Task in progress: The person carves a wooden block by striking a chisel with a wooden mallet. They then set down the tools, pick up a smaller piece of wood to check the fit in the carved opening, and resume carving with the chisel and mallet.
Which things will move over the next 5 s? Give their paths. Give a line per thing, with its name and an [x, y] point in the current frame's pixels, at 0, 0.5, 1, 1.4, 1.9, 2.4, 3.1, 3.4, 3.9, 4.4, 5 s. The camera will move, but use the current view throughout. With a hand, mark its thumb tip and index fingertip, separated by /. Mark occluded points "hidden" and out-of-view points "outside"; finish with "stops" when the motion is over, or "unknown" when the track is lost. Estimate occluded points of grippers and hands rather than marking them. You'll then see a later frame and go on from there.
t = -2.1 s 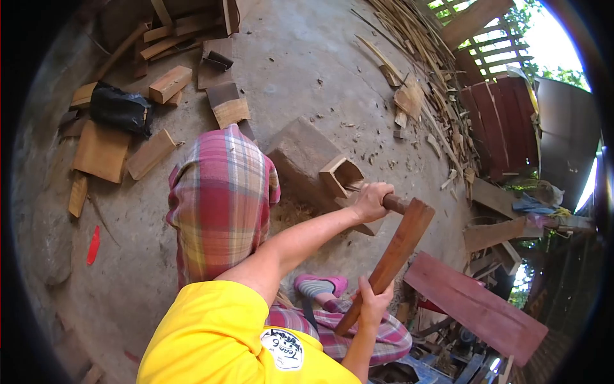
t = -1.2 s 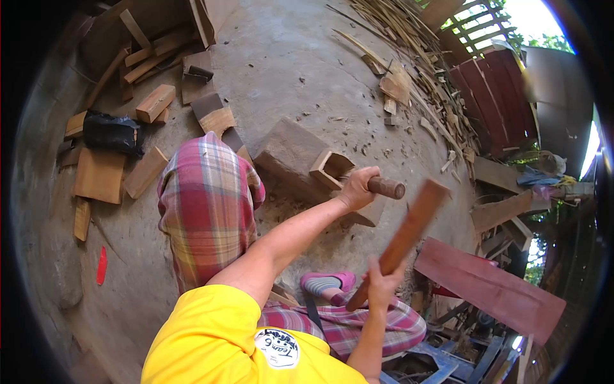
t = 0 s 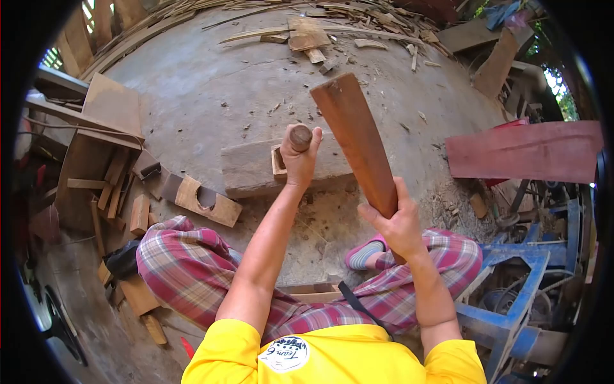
wooden-handled chisel: [299, 143] [283, 140] [289, 144] [305, 154] [322, 165] [317, 160] [265, 136] [307, 150] [321, 160] [306, 151] [296, 144]
long flat wooden mallet: [365, 158] [366, 147] [345, 175] [366, 186] [396, 190] [403, 199] [371, 191] [388, 189] [362, 200] [379, 186] [388, 179]
left hand: [317, 128]/[309, 138] [298, 121]/[293, 136] [302, 136]/[297, 137] [308, 149]/[301, 147] [328, 154]/[319, 158] [321, 155]/[314, 154] [274, 126]/[269, 130] [310, 147]/[303, 144] [324, 160]/[317, 153] [314, 145]/[304, 146] [307, 134]/[298, 137]
right hand: [360, 208]/[379, 183] [361, 203]/[382, 178] [344, 215]/[360, 192] [354, 222]/[376, 200] [367, 225]/[391, 203] [364, 235]/[394, 212] [347, 223]/[369, 203] [347, 221]/[377, 193] [344, 226]/[364, 203] [355, 222]/[376, 200] [352, 219]/[385, 184]

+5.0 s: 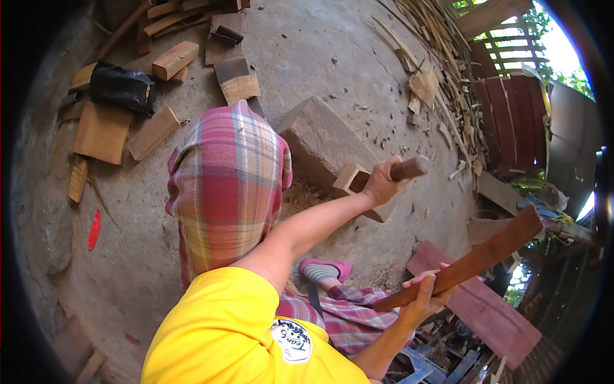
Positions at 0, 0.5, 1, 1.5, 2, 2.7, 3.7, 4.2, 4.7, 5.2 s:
wooden-handled chisel: [395, 172] [404, 199] [409, 193] [402, 206] [410, 207] [395, 199] [392, 189] [399, 194] [397, 191] [388, 149]
long flat wooden mallet: [462, 268] [473, 296] [442, 269] [441, 272] [434, 282] [417, 267] [368, 232] [442, 280] [411, 254] [443, 261]
left hand: [410, 176]/[401, 170] [409, 203]/[410, 194] [411, 193]/[414, 187] [401, 206]/[404, 199] [409, 207]/[414, 201] [397, 202]/[401, 195] [405, 191]/[398, 187] [400, 197]/[405, 191] [403, 194]/[403, 188] [404, 158]/[392, 160]
right hand: [430, 273]/[448, 264] [447, 293]/[461, 283] [422, 274]/[431, 267] [410, 280]/[427, 272] [411, 286]/[422, 280] [386, 272]/[405, 271] [361, 229]/[360, 232] [406, 273]/[425, 270] [384, 261]/[409, 259] [413, 273]/[423, 267]

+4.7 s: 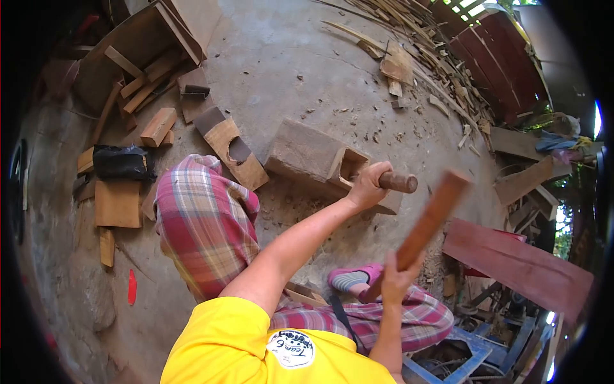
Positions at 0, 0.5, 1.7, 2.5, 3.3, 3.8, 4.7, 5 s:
wooden-handled chisel: [383, 180] [359, 142] [384, 201] [388, 186] [386, 173] [380, 173] [394, 184] [387, 174]
long flat wooden mallet: [418, 238] [447, 236] [405, 251] [492, 296] [416, 230] [421, 234] [465, 249] [414, 233]
left hand: [391, 181]/[387, 174] [378, 145]/[367, 151] [391, 205]/[390, 198] [399, 187]/[391, 180] [397, 176]/[392, 169] [386, 170]/[383, 166] [398, 185]/[395, 176] [394, 176]/[391, 171]
right hand: [391, 253]/[418, 244] [414, 258]/[428, 249] [378, 268]/[402, 254] [454, 292]/[477, 272] [392, 249]/[409, 236] [392, 256]/[423, 241] [422, 257]/[450, 248] [386, 249]/[408, 237]

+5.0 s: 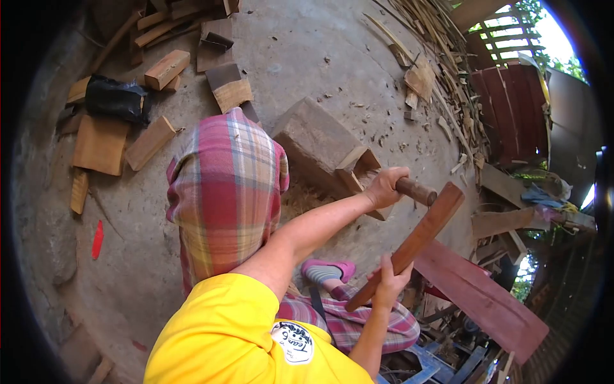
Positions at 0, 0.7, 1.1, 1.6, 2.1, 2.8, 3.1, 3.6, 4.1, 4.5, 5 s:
wooden-handled chisel: [399, 184] [394, 183] [389, 174] [391, 138] [382, 142] [350, 122] [354, 123] [359, 127] [359, 129] [366, 134] [366, 166]
long flat wooden mallet: [411, 248] [422, 254] [407, 236] [377, 204] [381, 197] stops
small hollowed wooden block: [358, 170] [358, 170] [358, 170] [358, 170] [366, 168] [351, 170] [317, 174] [335, 180] [342, 163] stops
left hand: [405, 189]/[404, 183] [400, 186]/[399, 179] [394, 176]/[394, 172] [417, 145]/[402, 149] [401, 140]/[388, 142] [378, 102]/[361, 109] [381, 94]/[367, 107] [390, 104]/[372, 107] [392, 113]/[372, 118] [396, 126]/[379, 124] [400, 165]/[382, 162]
right hand: [383, 257]/[403, 249] [396, 263]/[419, 257] [379, 251]/[399, 244] [369, 214]/[389, 209] [366, 178]/[404, 181] [349, 187]/[352, 189] [353, 194]/[344, 202] [356, 195]/[350, 201] [333, 187]/[348, 171] [480, 278]/[476, 276] unknown

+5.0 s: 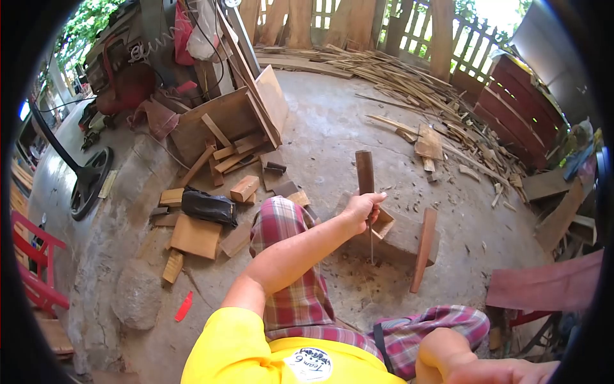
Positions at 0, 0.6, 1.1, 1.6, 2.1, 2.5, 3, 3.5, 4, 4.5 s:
wooden-handled chisel: [368, 203] [371, 195] [366, 194] [373, 202] [363, 165] [235, 141] [133, 280] [113, 361] [95, 370] hidden
left hand: [385, 194]/[377, 198] [390, 190]/[381, 191] [375, 192]/[369, 193] [384, 206]/[378, 205] [364, 170]/[372, 160] [236, 144]/[238, 144] [139, 294]/[139, 295] [122, 376]/[121, 368] outside/[103, 380] unknown

